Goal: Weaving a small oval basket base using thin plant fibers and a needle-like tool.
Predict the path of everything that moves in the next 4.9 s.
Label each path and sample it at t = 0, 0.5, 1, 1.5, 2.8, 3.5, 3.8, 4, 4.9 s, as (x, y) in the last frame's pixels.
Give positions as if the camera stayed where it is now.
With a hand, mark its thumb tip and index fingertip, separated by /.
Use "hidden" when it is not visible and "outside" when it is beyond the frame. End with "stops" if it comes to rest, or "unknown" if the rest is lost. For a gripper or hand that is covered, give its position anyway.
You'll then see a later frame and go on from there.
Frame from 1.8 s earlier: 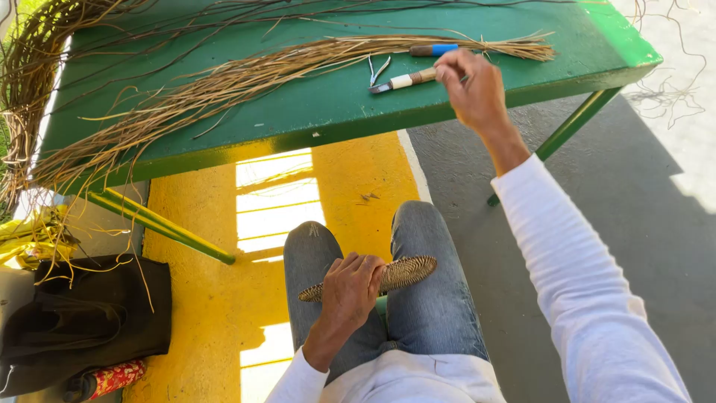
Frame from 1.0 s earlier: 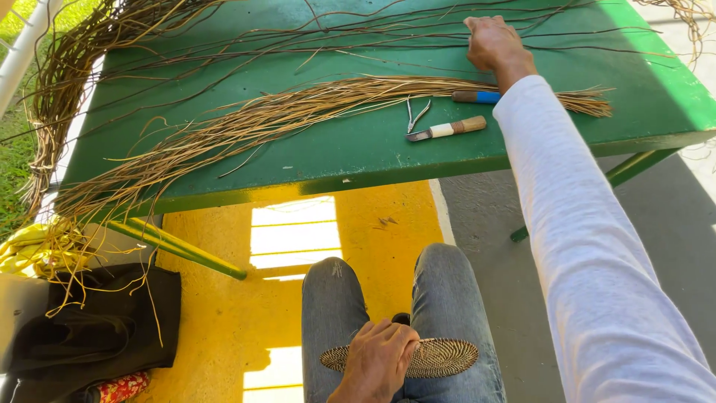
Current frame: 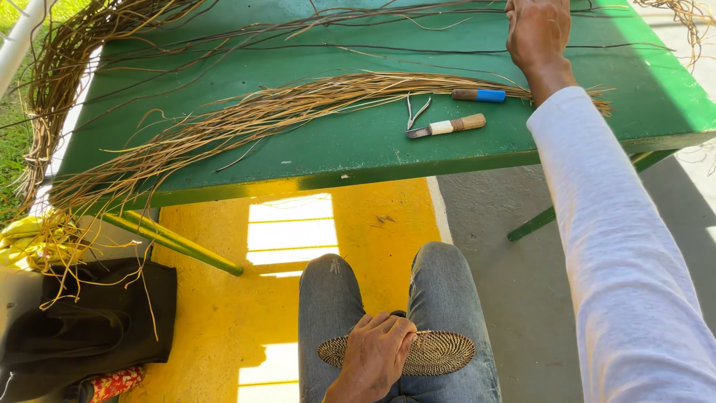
oval woven basket base: (396, 353) (395, 351) (394, 350) (386, 349) (384, 340) (387, 348) (387, 363) (390, 355) (390, 355)
long dark fiber strand: (369, 15) (399, 20) (487, 26) (551, 26) hidden (300, 302) (320, 347) (359, 372) (407, 358)
left hand: (414, 335)/(410, 335) (414, 332)/(410, 328) (414, 332)/(411, 326) (408, 336)/(405, 330) (393, 308)/(392, 305) (390, 330)/(383, 317) (414, 355)/(406, 335) (415, 351)/(411, 336) (406, 370)/(409, 353)
right hand: (515, 13)/(513, 19) (588, 15)/(574, 17) outside outside outside (439, 331)/(432, 321) (434, 340)/(424, 333) (452, 344)/(454, 332) (464, 306)/(450, 291)

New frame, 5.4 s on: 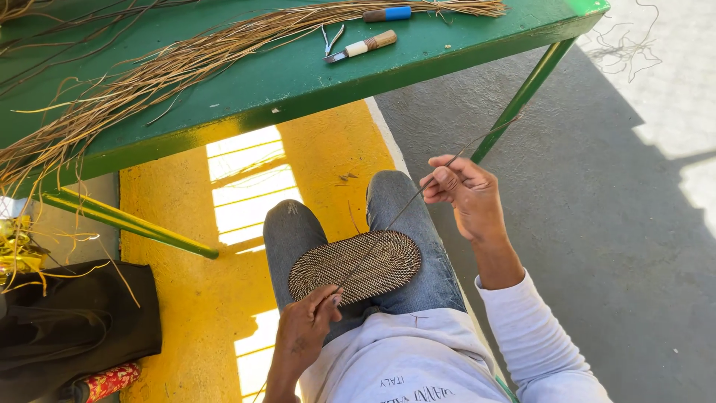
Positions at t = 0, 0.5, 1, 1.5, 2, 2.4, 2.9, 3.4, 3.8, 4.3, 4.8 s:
knife with white-banded wooden handle: (361, 47) (361, 47) (361, 47) (361, 47) (361, 47) (361, 47) (361, 47) (353, 52) (373, 59) (390, 57) (391, 147)
long dark fiber strand: (342, 284) (376, 250) (371, 256) (369, 268) (376, 235) (381, 248) (361, 246) (334, 232) (336, 229) (344, 223) (347, 223)
left hand: (337, 296)/(341, 287) (382, 253)/(391, 250) (376, 260)/(385, 260) (370, 273)/(384, 280) (378, 245)/(387, 245) (382, 254)/(395, 261) (362, 250)/(377, 258) (332, 243)/(345, 237) (335, 236)/(347, 230) (343, 229)/(356, 225) (347, 228)/(360, 226)
right hand: (440, 171)/(431, 163) (392, 218)/(381, 207) (386, 213)/(373, 205) (392, 208)/(380, 202) (391, 213)/(379, 214) (397, 208)/(385, 213) (375, 201)/(363, 199) (357, 60)/(347, 43) (371, 64)/(369, 56) (390, 65)/(384, 53) (396, 150)/(390, 155)

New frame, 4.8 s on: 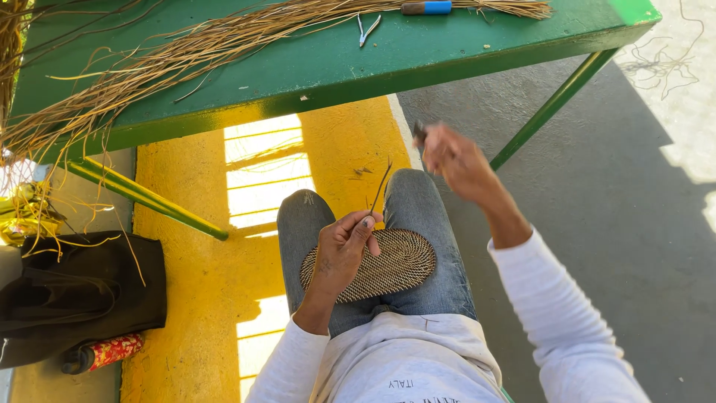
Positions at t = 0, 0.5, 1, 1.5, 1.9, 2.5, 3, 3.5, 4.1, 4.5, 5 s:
knife with white-banded wooden handle: (425, 139) (405, 215) (407, 210) (518, 157) (402, 223) (471, 174) (398, 220) (422, 187) (391, 223) (402, 230) (403, 231)
long dark fiber strand: (370, 213) (380, 232) (382, 239) (361, 251) (375, 247) (360, 257) (369, 253) (359, 254) (370, 253) (370, 259) (376, 264)
left hand: (371, 219)/(383, 217) (381, 237)/(391, 241) (381, 247)/(393, 249) (359, 257)/(371, 260) (376, 252)/(386, 256) (359, 263)/(372, 266) (368, 262)/(379, 264) (360, 261)/(372, 263) (368, 263)/(380, 264) (369, 267)/(379, 269) (373, 272)/(385, 273)
right hand: (428, 143)/(420, 148) (402, 214)/(399, 199) (407, 212)/(408, 195) (526, 131)/(523, 119) (400, 226)/(396, 208) (460, 163)/(461, 152) (399, 223)/(395, 210) (418, 199)/(408, 182) (408, 212)/(402, 202) (403, 231)/(396, 211) (408, 227)/(407, 213)

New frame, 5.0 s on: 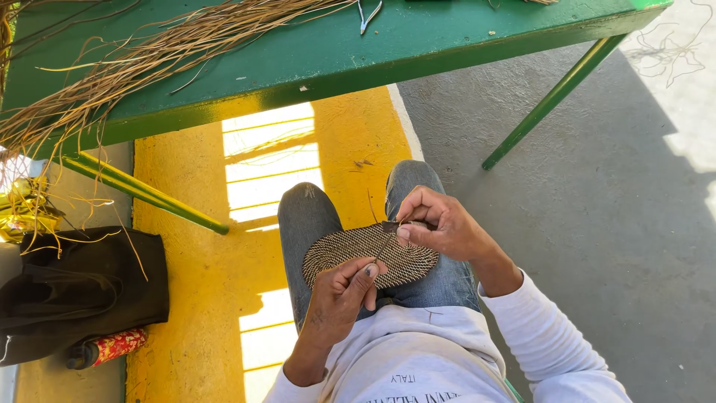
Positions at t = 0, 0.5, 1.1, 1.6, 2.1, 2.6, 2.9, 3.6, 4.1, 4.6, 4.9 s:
oval woven basket base: (371, 257) (371, 257) (371, 257) (371, 257) (371, 257) (371, 257) (371, 257) (371, 257) (371, 257) (366, 252) (374, 233)
knife with white-banded wooden handle: (403, 227) (408, 224) (444, 176) (428, 113) (409, 15) (422, 16) (431, 20) stops
long dark fiber strand: (376, 261) (373, 260) (355, 269) (355, 258) (349, 259) (351, 244) (349, 225) (378, 233) (341, 235) (242, 270) (237, 265)
left hand: (373, 269)/(385, 270) (371, 268)/(383, 271) (353, 275)/(365, 275) (354, 268)/(361, 251) (348, 263)/(357, 262) (349, 253)/(358, 247) (350, 230)/(354, 230) (380, 241)/(377, 235) (346, 236)/(350, 217) (333, 214)/(338, 199) (364, 221)/(364, 216)
right hand: (408, 224)/(408, 210) (404, 229)/(401, 216) (446, 185)/(442, 170) (419, 116)/(414, 114) (397, 23)/(398, 14) (428, 26)/(432, 6) (406, 93)/(402, 90) (387, 222)/(385, 227) (402, 211)/(400, 207) (396, 227)/(394, 220) (405, 218)/(404, 210)

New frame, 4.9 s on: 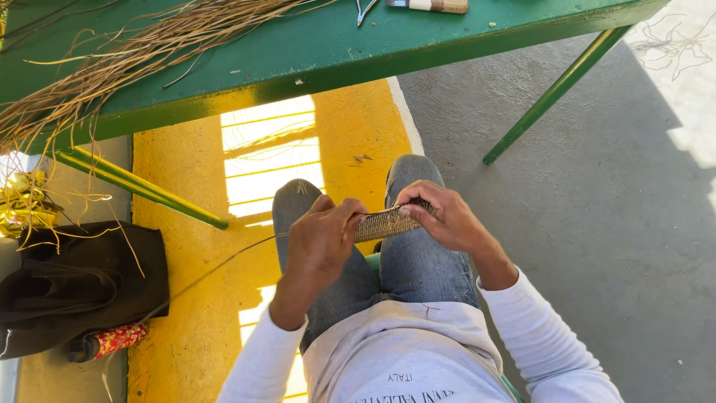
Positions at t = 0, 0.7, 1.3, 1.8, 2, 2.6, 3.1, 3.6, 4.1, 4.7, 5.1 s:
oval woven basket base: (369, 226) (356, 241) stops
long dark fiber strand: (229, 259) (218, 275) (208, 266) (208, 263) (207, 258) (209, 262) (211, 259) (210, 256) (210, 261) (209, 255) (211, 254)
left hand: (360, 215)/(360, 209) (364, 229)/(363, 222) (362, 228)/(363, 224) (362, 219)/(363, 216) (362, 218)/(363, 216) (363, 224)/(364, 221) (366, 222)/(367, 221) (366, 221)/(368, 218) (368, 221)/(369, 220) stops
right hand: (402, 211)/(401, 203) (391, 228)/(392, 222) (390, 230)/(390, 222) (376, 225)/(379, 216) (378, 226)/(379, 220) (391, 226)/(390, 217) stops

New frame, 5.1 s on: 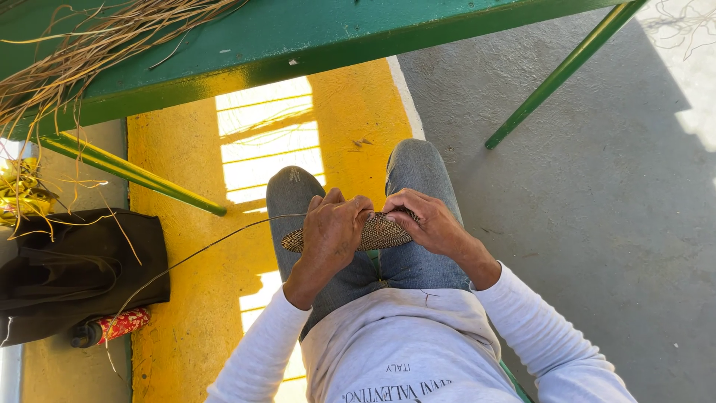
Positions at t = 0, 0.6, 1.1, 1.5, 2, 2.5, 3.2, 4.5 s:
long dark fiber strand: (207, 246) (206, 248) (208, 252) (208, 264) (204, 268) (205, 276) (208, 286) (206, 293)
right hand: (390, 219)/(386, 210) (389, 221)/(388, 206) (389, 221)/(389, 205) (394, 213)/(390, 197) (387, 203)/(383, 200) (377, 228)/(376, 209) (375, 193)/(377, 176) (379, 199)/(376, 198)

